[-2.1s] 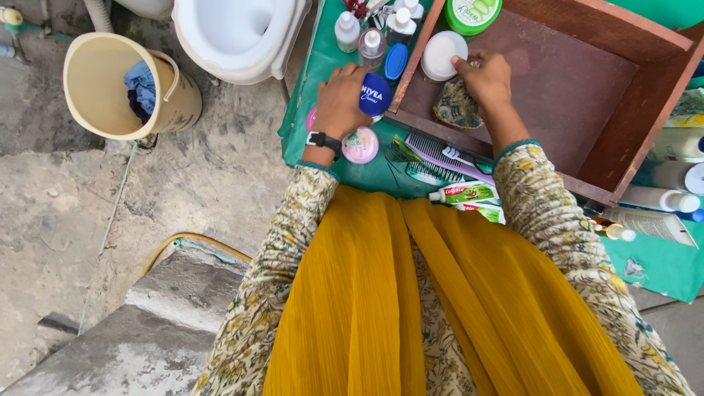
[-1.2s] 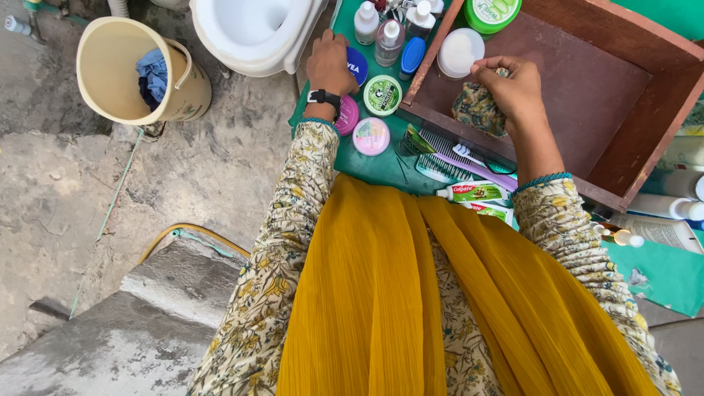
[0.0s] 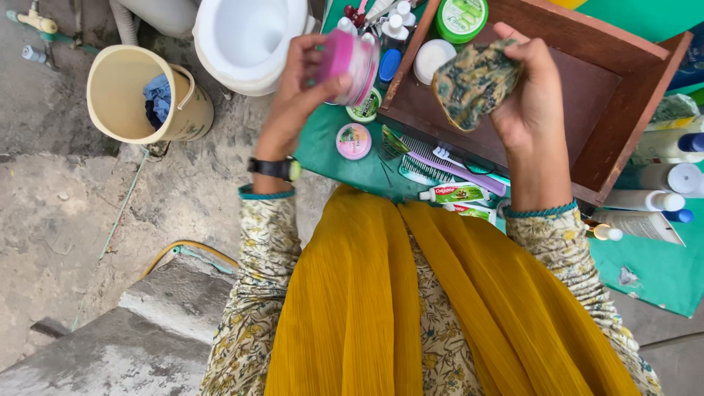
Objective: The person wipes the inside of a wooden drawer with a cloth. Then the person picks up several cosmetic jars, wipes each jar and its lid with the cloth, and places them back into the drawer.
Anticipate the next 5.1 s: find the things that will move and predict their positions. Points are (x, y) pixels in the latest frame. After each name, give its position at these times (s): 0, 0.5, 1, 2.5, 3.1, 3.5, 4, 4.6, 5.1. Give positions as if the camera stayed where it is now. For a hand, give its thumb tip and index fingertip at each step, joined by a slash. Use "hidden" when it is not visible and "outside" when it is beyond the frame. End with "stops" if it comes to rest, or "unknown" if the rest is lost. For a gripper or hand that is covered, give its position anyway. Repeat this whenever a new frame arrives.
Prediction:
facial cream jar with magenta lid: (348, 68) (488, 100) (534, 150) (561, 177) (559, 186) (555, 169) (619, 207) (613, 229) (594, 197)
patterned wiping cloth: (475, 84) (460, 93) (471, 102) (478, 132) (508, 95) (543, 105) (500, 83) (491, 183) (503, 158)
left hand: (338, 87)/(327, 44) (405, 65)/(447, 68) (416, 84)/(454, 87) (433, 93)/(470, 90) (440, 96)/(473, 91) (466, 115)/(430, 58) (516, 181)/(479, 77) (483, 191)/(489, 114) (506, 159)/(485, 90)
right hand: (515, 45)/(500, 26) (455, 122)/(436, 101) (468, 129)/(453, 113) (478, 150)/(463, 141) (503, 114)/(499, 100) (549, 101)/(559, 85) (529, 98)/(497, 89) (496, 128)/(475, 138) (515, 113)/(486, 109)

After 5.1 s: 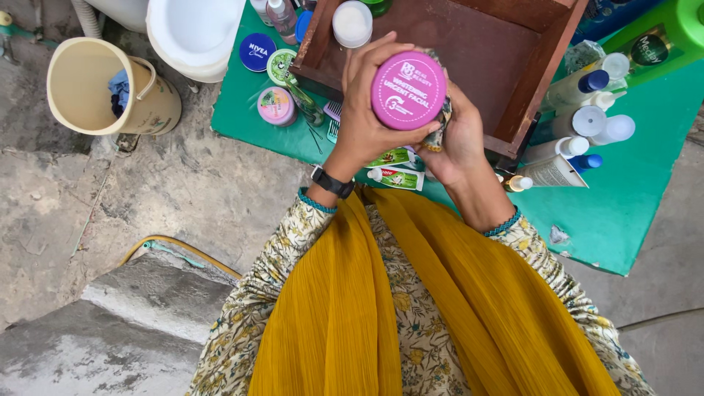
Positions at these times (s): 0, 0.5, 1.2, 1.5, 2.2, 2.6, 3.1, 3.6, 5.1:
facial cream jar with magenta lid: (408, 91) (383, 81) (409, 87) (419, 132) (389, 91) (389, 66) (385, 47) (384, 37) (385, 64)
patterned wiping cloth: (439, 123) (471, 58) (382, 101) (418, 80) (411, 68) (419, 61) (417, 37) (408, 37) (428, 115)
left hand: (436, 120)/(402, 49) (405, 105)/(362, 31) (410, 112)/(361, 51) (442, 152)/(378, 64) (356, 86)/(380, 62) (352, 54)/(394, 46) (348, 34)/(384, 24) (350, 23)/(389, 20) (402, 107)/(384, 21)
right hand: (445, 77)/(418, 75) (472, 76)/(455, 79) (392, 134)/(379, 84) (423, 86)/(416, 80) (435, 100)/(432, 55) (404, 112)/(410, 55) (402, 86)/(404, 37) (404, 87)/(407, 40) (439, 42)/(415, 63)

